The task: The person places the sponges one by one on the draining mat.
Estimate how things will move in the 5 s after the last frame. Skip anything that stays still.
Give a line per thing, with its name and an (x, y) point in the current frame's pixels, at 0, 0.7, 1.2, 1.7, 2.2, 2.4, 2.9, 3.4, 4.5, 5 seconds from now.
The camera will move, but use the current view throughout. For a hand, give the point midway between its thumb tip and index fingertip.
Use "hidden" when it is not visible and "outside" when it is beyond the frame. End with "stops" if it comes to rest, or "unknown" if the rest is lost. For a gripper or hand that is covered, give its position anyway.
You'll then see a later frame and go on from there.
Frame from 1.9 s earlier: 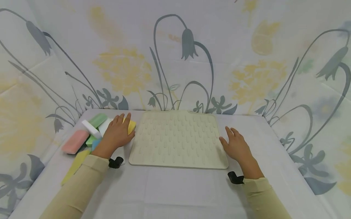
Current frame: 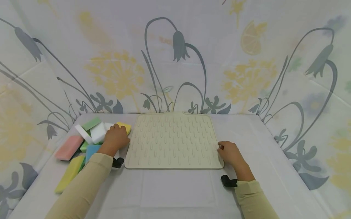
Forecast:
small yellow sponge: (124, 129) (129, 128) (139, 127) (152, 127) (163, 127) (167, 126) (173, 125) (180, 124) (189, 123) (193, 122)
left hand: (127, 134) (132, 133) (142, 131) (156, 132) (166, 131) (170, 130) (177, 129) (183, 128) (193, 127) (196, 126)

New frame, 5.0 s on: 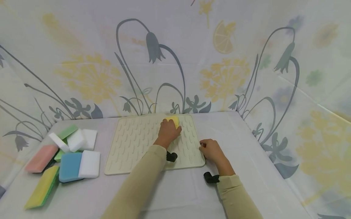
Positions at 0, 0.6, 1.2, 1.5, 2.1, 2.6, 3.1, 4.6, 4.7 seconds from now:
small yellow sponge: (173, 122) (177, 120) (182, 119) (184, 118) (186, 119) (187, 119) (187, 119) (185, 123) (185, 123)
left hand: (178, 125) (182, 124) (187, 122) (189, 121) (190, 123) (191, 123) (191, 122) (177, 127) (174, 128)

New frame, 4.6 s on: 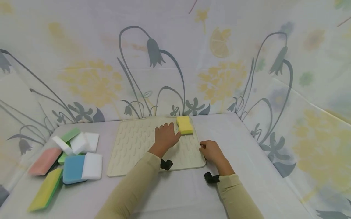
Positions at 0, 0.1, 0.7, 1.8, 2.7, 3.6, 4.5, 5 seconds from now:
white sponge: (92, 166) (92, 166) (92, 166) (92, 166) hidden (93, 163) (115, 154) (131, 150)
left hand: (178, 128) (175, 129) (162, 133) (131, 142) (106, 155) (98, 166) (121, 155) (135, 151)

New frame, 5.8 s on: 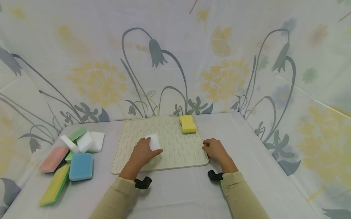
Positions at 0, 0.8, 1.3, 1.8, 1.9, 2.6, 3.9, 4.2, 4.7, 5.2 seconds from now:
white sponge: (152, 143) (164, 142) (170, 142) (174, 142) (175, 142) (181, 142) (190, 142) (191, 142) stops
left hand: (157, 144) (168, 143) (174, 143) (178, 143) (179, 143) (186, 144) (194, 143) (196, 143) stops

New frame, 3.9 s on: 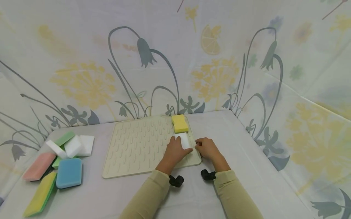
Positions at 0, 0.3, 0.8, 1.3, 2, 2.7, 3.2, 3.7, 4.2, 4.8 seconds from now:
left hand: (187, 143) (189, 143) (191, 144) (191, 144) (191, 143) (181, 142) (168, 142) (155, 144) (141, 147) (122, 152)

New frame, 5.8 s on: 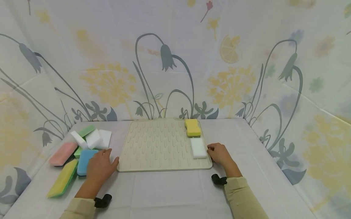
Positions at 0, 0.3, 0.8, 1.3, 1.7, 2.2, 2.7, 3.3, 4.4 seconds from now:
blue sponge: (88, 162) (88, 162) (89, 160) (90, 160) (90, 160) (89, 159) (96, 156) (117, 152) (142, 145)
left hand: (115, 154) (109, 155) (103, 160) (101, 161) (102, 162) (101, 161) (107, 158) (125, 153) (150, 147)

